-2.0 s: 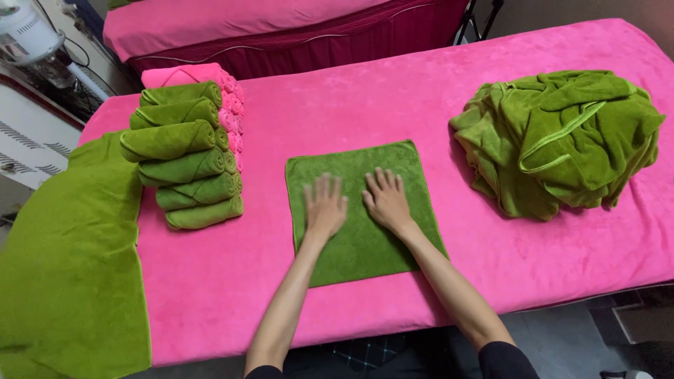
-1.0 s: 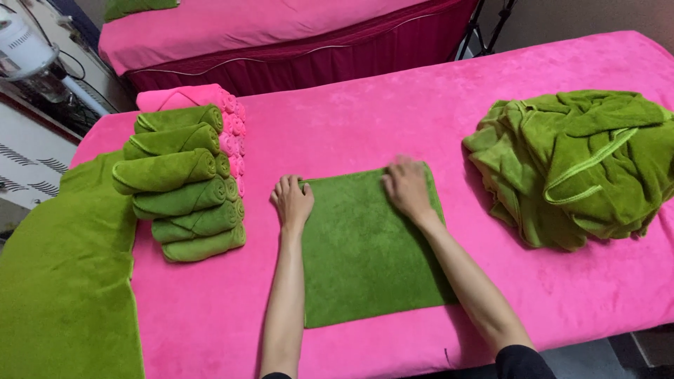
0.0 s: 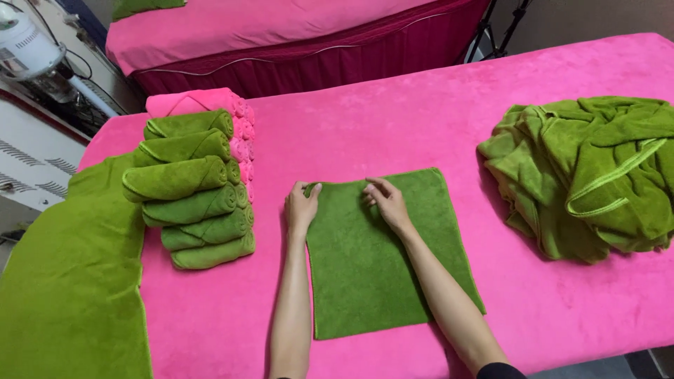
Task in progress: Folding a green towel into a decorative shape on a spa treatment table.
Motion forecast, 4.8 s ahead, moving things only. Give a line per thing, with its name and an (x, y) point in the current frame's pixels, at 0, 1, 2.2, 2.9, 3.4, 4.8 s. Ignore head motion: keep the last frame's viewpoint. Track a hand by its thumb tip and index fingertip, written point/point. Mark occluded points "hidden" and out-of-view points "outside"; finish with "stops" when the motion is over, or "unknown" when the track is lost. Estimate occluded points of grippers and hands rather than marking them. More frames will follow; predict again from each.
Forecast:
green towel: (385, 255) (391, 256) (390, 258) (392, 257) (388, 258) (371, 239)
left hand: (320, 186)/(313, 187) (336, 186)/(334, 186) (348, 193)/(344, 194) (354, 196)/(349, 198) (362, 205)/(358, 204) (383, 244)/(394, 236)
right hand: (368, 187)/(366, 176) (330, 244)/(326, 248) (324, 255)/(317, 259) (327, 255)/(321, 261) (366, 206)/(360, 210) (392, 166)/(385, 159)

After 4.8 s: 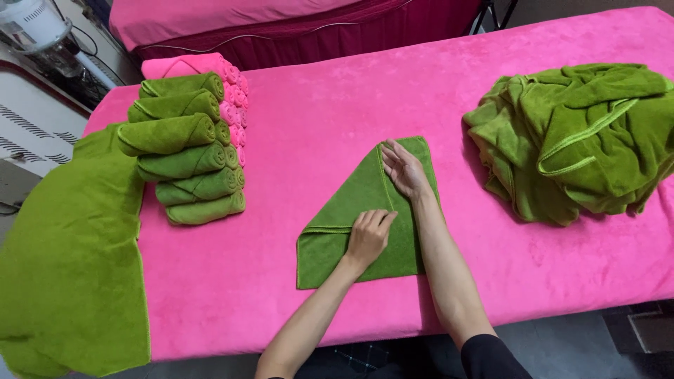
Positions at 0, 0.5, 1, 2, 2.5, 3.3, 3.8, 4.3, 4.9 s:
green towel: (373, 219) (372, 217) (377, 217) (380, 217) (384, 216) (384, 213) (381, 215) (381, 216) (386, 213)
left hand: (384, 223)/(395, 214) (391, 237)/(395, 227) (334, 249)/(325, 237) (363, 230)/(354, 227) (363, 195)/(354, 177) (381, 192)/(354, 175) (316, 229)/(311, 218) (310, 228)/(310, 227) (313, 226)/(310, 227)
right hand: (395, 146)/(388, 139) (395, 146)/(391, 135) (355, 165)/(352, 150) (340, 175)/(343, 152) (358, 170)/(355, 150) (380, 152)/(388, 139) (360, 159)/(361, 149) (357, 164)/(357, 150) (394, 129)/(399, 119)

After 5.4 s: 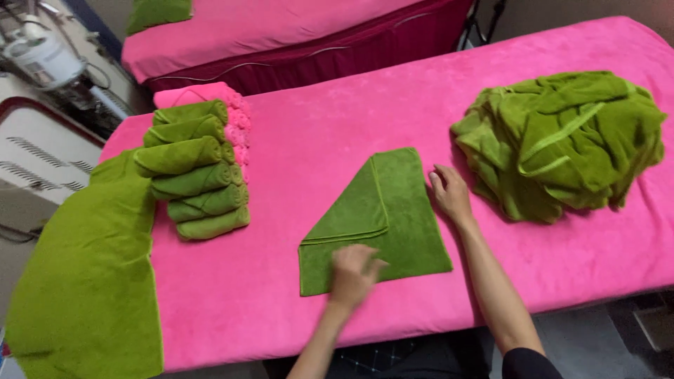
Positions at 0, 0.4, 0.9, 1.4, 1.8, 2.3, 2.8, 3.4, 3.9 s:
left hand: (382, 262)/(374, 254) (443, 289)/(446, 277) (440, 270)/(447, 260) (419, 189)/(412, 176) (421, 192)/(415, 177) (400, 244)/(395, 224) (394, 301)/(383, 273) (379, 297)/(370, 279) (356, 195)/(352, 191)
right hand: (432, 174)/(433, 166) (482, 233)/(477, 221) (500, 265)/(492, 247) (445, 248)/(455, 237) (450, 238)/(463, 222) (441, 229)/(458, 212) (420, 209)/(436, 191) (383, 185)/(400, 171) (377, 179)/(388, 165)

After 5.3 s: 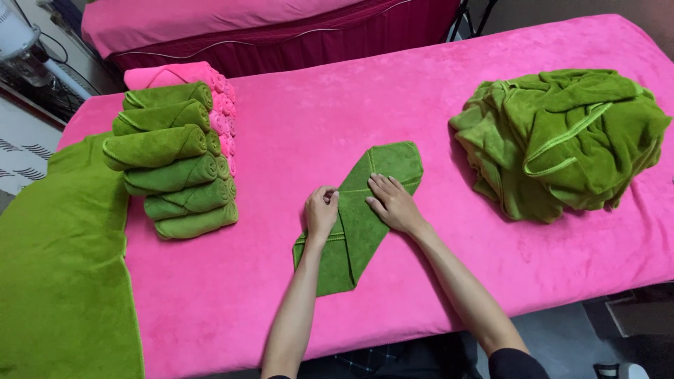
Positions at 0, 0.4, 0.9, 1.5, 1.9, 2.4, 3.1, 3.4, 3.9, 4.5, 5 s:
left hand: (336, 194)/(337, 190) (337, 193)/(339, 187) (370, 154)/(369, 151) (382, 176)/(379, 164) (391, 266)/(372, 240) (366, 278)/(363, 264) (368, 278)/(361, 261) (361, 254)/(362, 236) (369, 207)/(352, 189) (381, 290)/(361, 262) (385, 292)/(361, 256)
right hand: (366, 198)/(366, 180) (390, 186)/(397, 171) (393, 180)/(401, 168) (393, 164)/(399, 152) (365, 198)/(361, 178) (358, 213)/(353, 190) (343, 209)/(341, 186) (351, 200)/(353, 175) (389, 189)/(389, 171) (378, 216)/(377, 191) (380, 217)/(377, 195)

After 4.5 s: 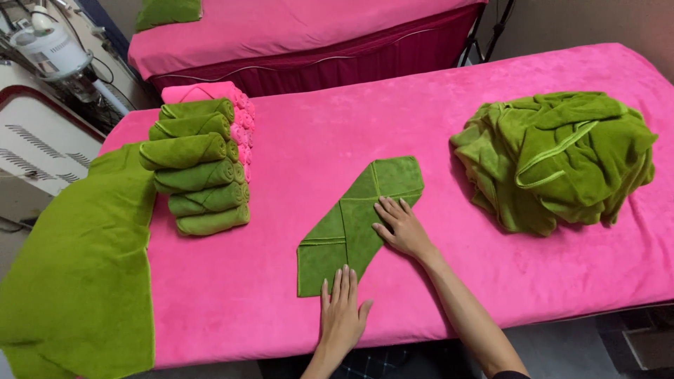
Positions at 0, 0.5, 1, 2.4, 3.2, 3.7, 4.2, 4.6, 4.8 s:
green towel: (357, 224) (357, 223) (358, 221) (359, 220) (359, 219) (359, 222) (323, 235) (352, 229) (357, 228)
left hand: (373, 298)/(354, 269) (377, 301)/(354, 263) (369, 304)/(353, 264) (343, 281)/(351, 263) (341, 269)/(346, 257) (312, 259)/(319, 249) (305, 145)/(311, 144) (371, 161)/(372, 159) (377, 162)/(378, 159)
right hand: (374, 225)/(374, 202) (375, 226)/(373, 205) (387, 252)/(368, 222) (383, 237)/(370, 218) (383, 231)/(376, 220) (373, 239)/(369, 230) (339, 216)/(345, 222) (365, 209)/(368, 216) (374, 208)/(375, 216)

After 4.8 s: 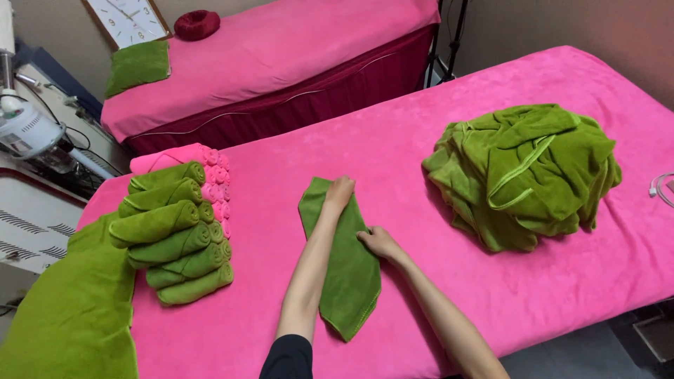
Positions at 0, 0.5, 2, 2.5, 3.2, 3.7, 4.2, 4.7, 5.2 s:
green towel: (341, 257) (340, 247) (349, 250) (352, 255) (353, 252) (353, 252) (364, 255) (361, 255) (351, 248)
left hand: (352, 187)/(352, 185) (330, 249)/(316, 237) (305, 217)/(303, 214) (326, 171)/(325, 170) (310, 233)/(308, 221) (319, 241)/(314, 220) (322, 248)/(312, 221) (322, 254)/(314, 228) (319, 195)/(297, 189)
right hand: (352, 236)/(356, 243) (353, 230)/(356, 236) (349, 178)/(352, 169) (353, 182)/(356, 168) (352, 182)/(352, 175) (328, 215)/(336, 198) (327, 170)/(336, 168) (326, 168)/(333, 166) (349, 187)/(349, 175)

